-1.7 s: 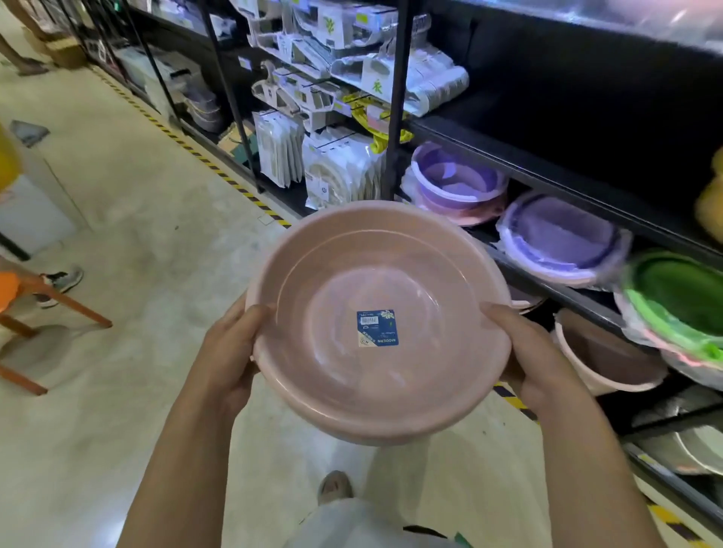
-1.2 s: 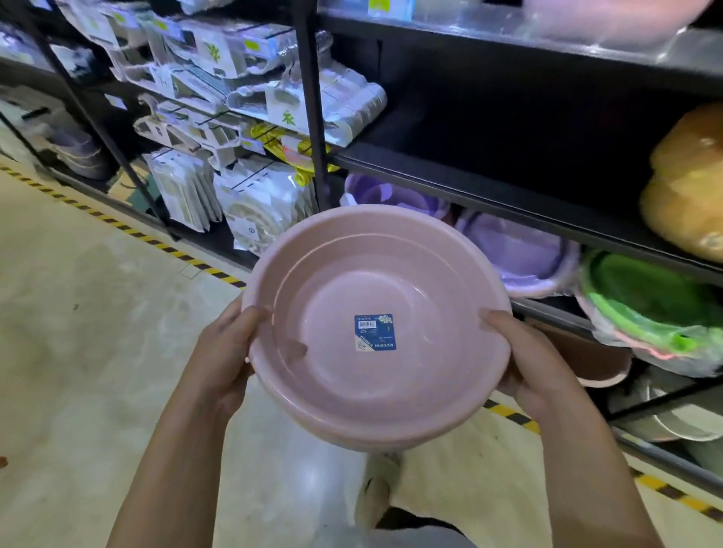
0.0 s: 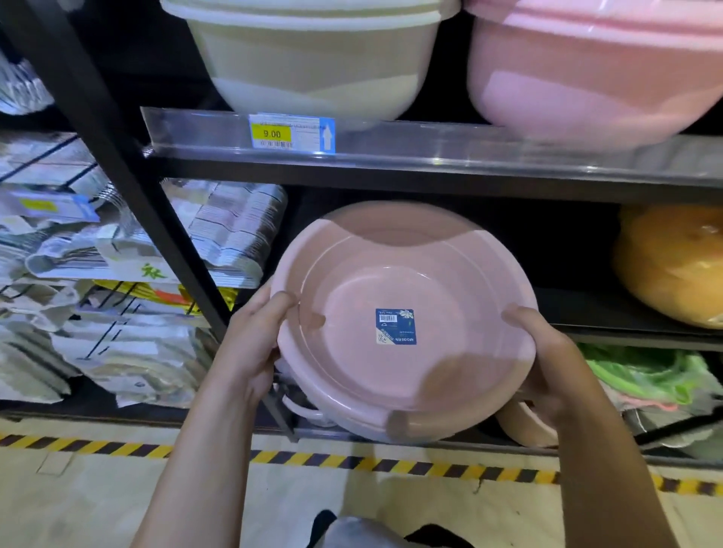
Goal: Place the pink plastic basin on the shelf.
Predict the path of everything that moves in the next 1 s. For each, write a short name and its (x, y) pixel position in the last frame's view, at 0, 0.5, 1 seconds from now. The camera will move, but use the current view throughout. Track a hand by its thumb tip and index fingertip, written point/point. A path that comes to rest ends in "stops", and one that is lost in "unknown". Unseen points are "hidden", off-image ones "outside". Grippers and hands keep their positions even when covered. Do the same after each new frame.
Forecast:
pink plastic basin: (403, 316) (408, 280) (407, 263)
light blue plastic basin: (395, 435) (402, 369) (402, 340)
left hand: (300, 304)/(309, 282) (315, 265)/(322, 259) (321, 264)/(308, 255)
right hand: (507, 313)/(484, 322) (503, 261)/(481, 273) (493, 280)/(487, 262)

